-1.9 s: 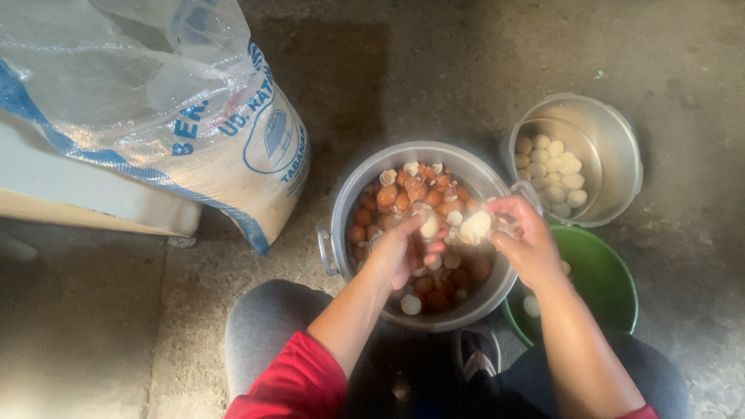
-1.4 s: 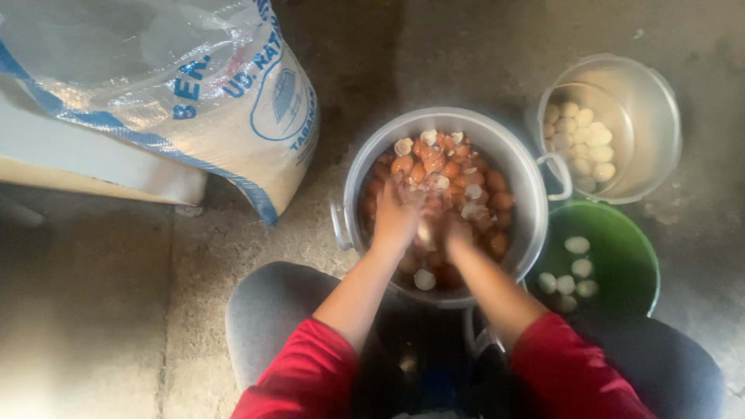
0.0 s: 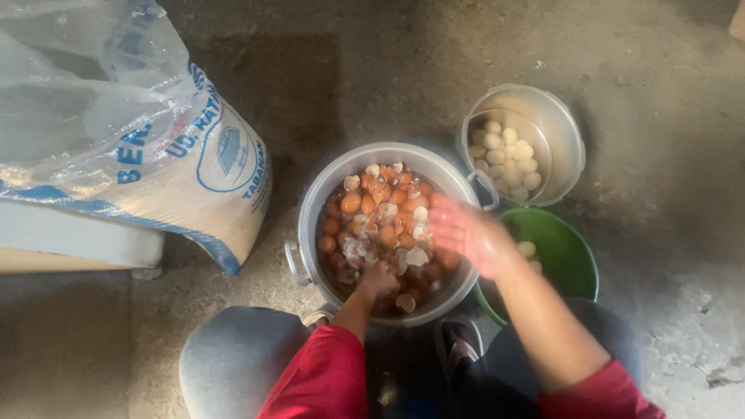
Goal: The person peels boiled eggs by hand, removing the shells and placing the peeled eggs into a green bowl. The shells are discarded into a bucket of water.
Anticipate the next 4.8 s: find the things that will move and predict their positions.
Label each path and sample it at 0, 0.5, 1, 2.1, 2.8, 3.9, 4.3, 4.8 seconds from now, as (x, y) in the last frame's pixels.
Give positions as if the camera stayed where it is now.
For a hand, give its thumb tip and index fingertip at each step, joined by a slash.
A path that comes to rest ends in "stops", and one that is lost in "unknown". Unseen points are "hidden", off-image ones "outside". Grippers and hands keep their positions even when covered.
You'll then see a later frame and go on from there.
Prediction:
boiled egg: hidden hidden (406, 289) (399, 236) (402, 228) stops
left hand: (403, 289)/(398, 278) (415, 311)/(410, 304) (418, 296)/(415, 282) (409, 257)/(401, 213) (412, 249)/(403, 203) (411, 239)/(392, 206) (405, 236)/(400, 210) (413, 240)/(401, 212)
right hand: (456, 205)/(441, 202) (436, 229)/(423, 224) (437, 222)/(423, 218) (407, 248)/(405, 231) (415, 238)/(418, 215) (426, 230)/(419, 207) (423, 232)/(417, 208) (419, 233)/(412, 209)

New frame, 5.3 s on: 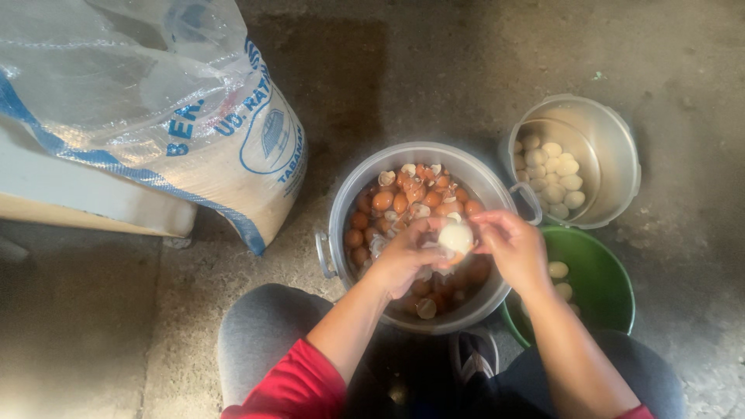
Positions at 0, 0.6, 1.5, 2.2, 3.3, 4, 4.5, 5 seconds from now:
boiled egg: (455, 239) (451, 232) (445, 232) (440, 240) (440, 243) (438, 246) (438, 248) (433, 243)
left hand: (447, 255)/(448, 225) (455, 258)/(444, 218) (455, 259)/(450, 218) (448, 265)/(450, 216) (437, 229)/(443, 224) (428, 221)/(449, 236) (429, 221)/(451, 239) (422, 219)/(446, 236)
right hand: (482, 228)/(473, 218) (467, 249)/(462, 218) (467, 245)/(465, 224) (470, 241)/(470, 218) (459, 250)/(460, 228) (455, 256)/(458, 227) (459, 254)/(457, 231) (455, 252)/(458, 234)

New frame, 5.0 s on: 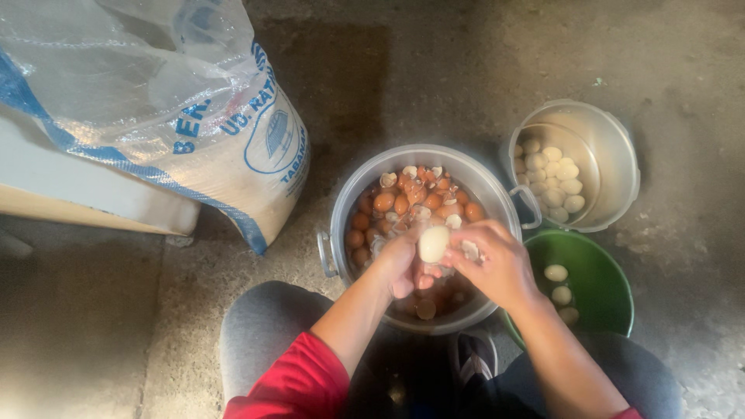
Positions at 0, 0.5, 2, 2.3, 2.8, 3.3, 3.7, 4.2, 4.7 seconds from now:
boiled egg: (433, 243) (433, 245) (434, 243) (438, 238) (433, 237) (450, 239) (463, 241) (478, 242) (486, 247)
left hand: (423, 220)/(447, 237) (427, 223)/(446, 239) (429, 222)/(447, 235) (428, 225)/(443, 222) (429, 232)/(432, 221) (425, 268)/(425, 247) (421, 245)/(457, 231) (389, 217)/(389, 196) (437, 293)/(423, 293)
right hand: (455, 252)/(458, 234) (456, 253)/(457, 241) (459, 250)/(460, 237) (457, 248)/(457, 229) (458, 241)/(455, 230) (450, 261)/(452, 256) (441, 260)/(444, 241) (472, 224)/(463, 217) (491, 218)/(477, 221)

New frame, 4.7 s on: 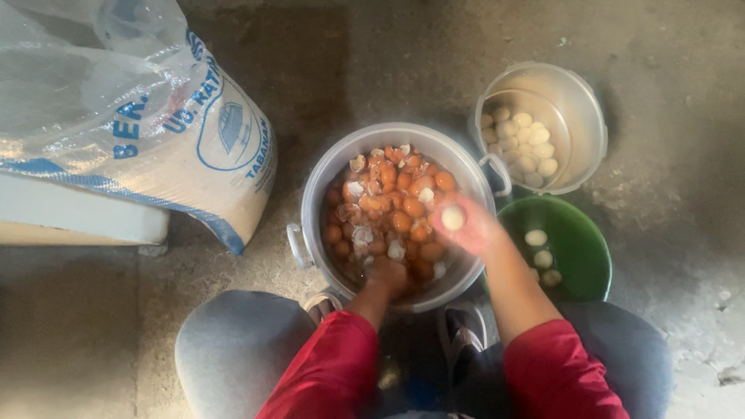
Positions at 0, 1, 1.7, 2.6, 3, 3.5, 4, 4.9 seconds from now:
boiled egg: hidden hidden (414, 264) (414, 224) (405, 229) (403, 218) (404, 221) (413, 229)
left hand: (413, 270)/(399, 271) (425, 265)/(417, 262) (433, 279)/(429, 265) (429, 245)/(409, 207) (422, 250)/(412, 205) (422, 245)/(410, 196) (420, 247)/(409, 199) (425, 255)/(417, 208)
right hand: (455, 188)/(442, 193) (444, 216)/(434, 204) (459, 206)/(446, 197) (430, 229)/(422, 207) (417, 238)/(413, 223) (423, 225)/(426, 211) (420, 234)/(418, 224) (429, 233)/(430, 221)

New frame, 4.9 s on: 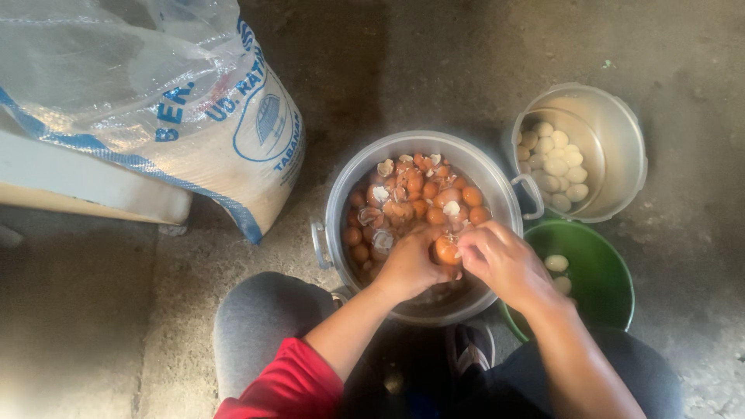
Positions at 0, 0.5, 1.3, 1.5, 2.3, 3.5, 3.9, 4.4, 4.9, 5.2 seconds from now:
boiled egg: (447, 249) (449, 242) (446, 238) (447, 237) (446, 227) (453, 224) (447, 228) (448, 230) (439, 231) (441, 236)
left hand: (457, 277)/(453, 227) (458, 271)/(457, 215) (452, 259)/(452, 207) (454, 259)/(453, 209) (455, 251)/(445, 211) (449, 237)/(453, 210) (459, 250)/(460, 220) (459, 255)/(459, 221) (449, 256)/(451, 214) (453, 262)/(452, 219)
right hand: (464, 255)/(466, 243) (477, 235)/(473, 219) (467, 241)/(462, 217) (468, 235)/(469, 219) (465, 240)/(466, 220) (471, 238)/(471, 214) (466, 244)/(463, 216) (464, 247)/(462, 217) (480, 246)/(472, 219) (471, 246)/(469, 218)

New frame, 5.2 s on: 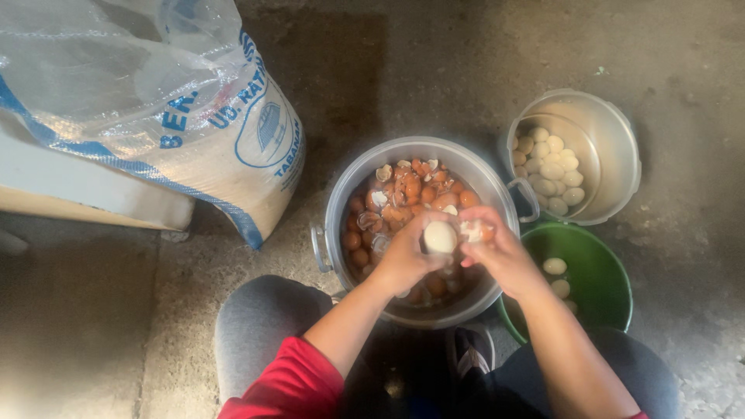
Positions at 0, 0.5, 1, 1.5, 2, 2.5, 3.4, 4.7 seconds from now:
boiled egg: (439, 237) (440, 242) (431, 234) (414, 229) hidden hidden (564, 280) hidden
eggshell piece: (476, 232) (473, 234) (471, 239) (461, 229) hidden hidden hidden hidden
left hand: (451, 263)/(450, 221) (449, 259)/(450, 228) (446, 258)/(438, 218) (405, 213)/(418, 208) (440, 251)/(429, 234) (429, 288)/(428, 281) (439, 315)/(433, 307) (455, 308)/(443, 287)
right hand: (468, 247)/(466, 220) (461, 250)/(460, 226) (461, 252)/(461, 230) (467, 239)/(468, 207) (450, 247)/(450, 243) (440, 255)/(448, 249) (549, 268)/(546, 268) (485, 240)/(480, 232)

